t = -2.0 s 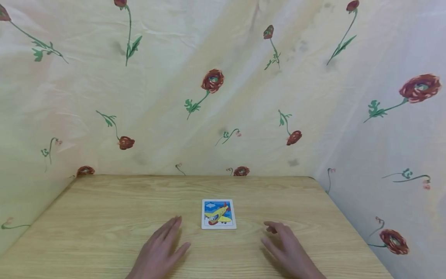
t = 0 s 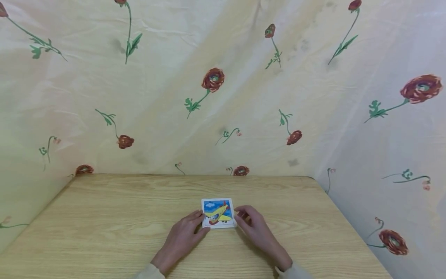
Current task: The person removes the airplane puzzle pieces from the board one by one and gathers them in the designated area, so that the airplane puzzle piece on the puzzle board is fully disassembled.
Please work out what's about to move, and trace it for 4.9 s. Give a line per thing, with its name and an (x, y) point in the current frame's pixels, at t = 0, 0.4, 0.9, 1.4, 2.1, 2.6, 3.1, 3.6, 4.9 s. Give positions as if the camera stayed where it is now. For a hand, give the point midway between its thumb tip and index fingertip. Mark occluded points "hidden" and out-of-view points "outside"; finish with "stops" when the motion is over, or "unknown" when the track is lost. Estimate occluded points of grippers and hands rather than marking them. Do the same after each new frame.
right hand: (242, 214) (232, 209) (222, 205) (217, 205) stops

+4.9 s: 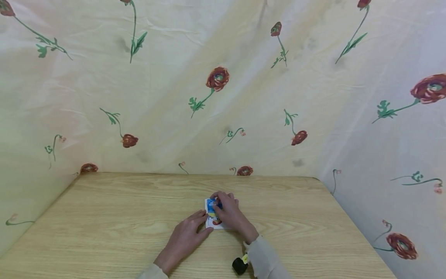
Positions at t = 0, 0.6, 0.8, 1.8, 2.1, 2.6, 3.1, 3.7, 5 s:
blue puzzle piece with white cloud: (213, 204) (221, 203) (227, 202) (247, 208) (251, 208) stops
right hand: (219, 203) (229, 201) (235, 201) (255, 206) (259, 206) (262, 207) (262, 208) (261, 207) (231, 205)

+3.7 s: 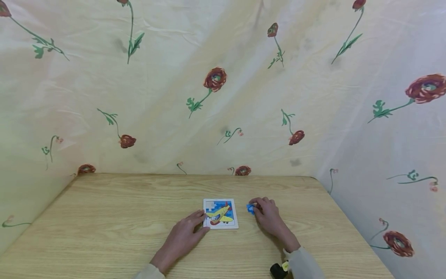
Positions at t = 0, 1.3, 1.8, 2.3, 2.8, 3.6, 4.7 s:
right hand: (259, 207) (229, 205) stops

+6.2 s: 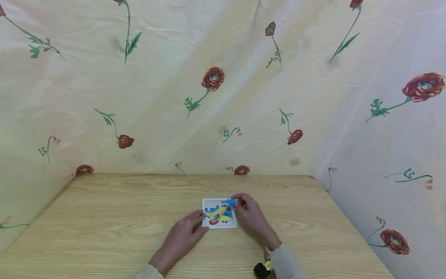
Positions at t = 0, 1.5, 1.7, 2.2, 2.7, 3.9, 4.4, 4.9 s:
blue sky puzzle piece: (231, 202) (256, 203) (259, 204) (263, 206) stops
right hand: (241, 202) (266, 203) (269, 203) (273, 204) (272, 205) (272, 206) (272, 205) (264, 203)

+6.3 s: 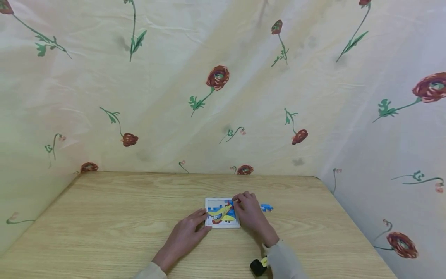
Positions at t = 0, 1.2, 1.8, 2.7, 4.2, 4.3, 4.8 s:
puzzle piece with red and yellow airplane tail: (229, 204) (229, 202) (231, 202) (238, 201) (262, 204) (263, 204) (271, 205)
right hand: (240, 203) (239, 201) (237, 200) (245, 200) (269, 202) (270, 203) (277, 202)

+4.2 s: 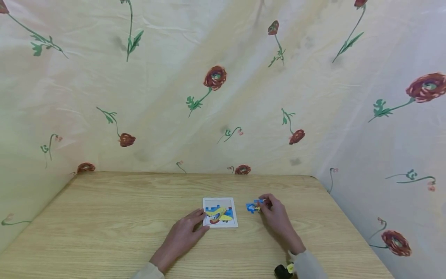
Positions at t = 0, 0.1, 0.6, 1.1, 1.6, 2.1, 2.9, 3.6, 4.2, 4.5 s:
puzzle piece with red and yellow airplane tail: (259, 204) (261, 204) (269, 205) (274, 205) stops
right hand: (266, 202) (267, 202) (275, 202) (281, 203) (285, 204) stops

